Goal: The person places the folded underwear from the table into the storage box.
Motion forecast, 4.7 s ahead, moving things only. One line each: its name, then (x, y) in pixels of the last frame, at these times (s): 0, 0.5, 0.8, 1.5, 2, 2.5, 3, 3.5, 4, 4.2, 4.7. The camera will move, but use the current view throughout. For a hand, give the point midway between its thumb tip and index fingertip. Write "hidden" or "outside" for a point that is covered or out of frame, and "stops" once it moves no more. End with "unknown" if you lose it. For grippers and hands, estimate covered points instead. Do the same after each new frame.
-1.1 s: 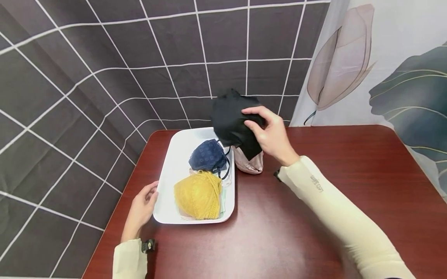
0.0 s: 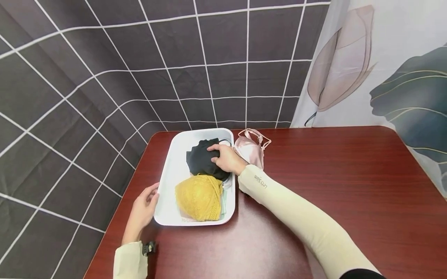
pink satin folded bra: (250, 151) (250, 151) (250, 151) (250, 151) (252, 155) (249, 156) (249, 157) (246, 159) (247, 156) (250, 153) (257, 138)
right hand: (211, 154) (218, 148) (228, 141) (271, 144) (264, 148) (260, 148) (262, 147) (252, 150) (252, 148) (255, 146) (258, 132)

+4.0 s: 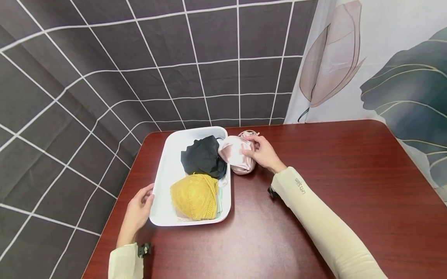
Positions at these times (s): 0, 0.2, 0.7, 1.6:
pink satin folded bra: (237, 153) (239, 151) (243, 135) (193, 154)
right hand: (246, 146) (249, 143) (250, 129) (199, 145)

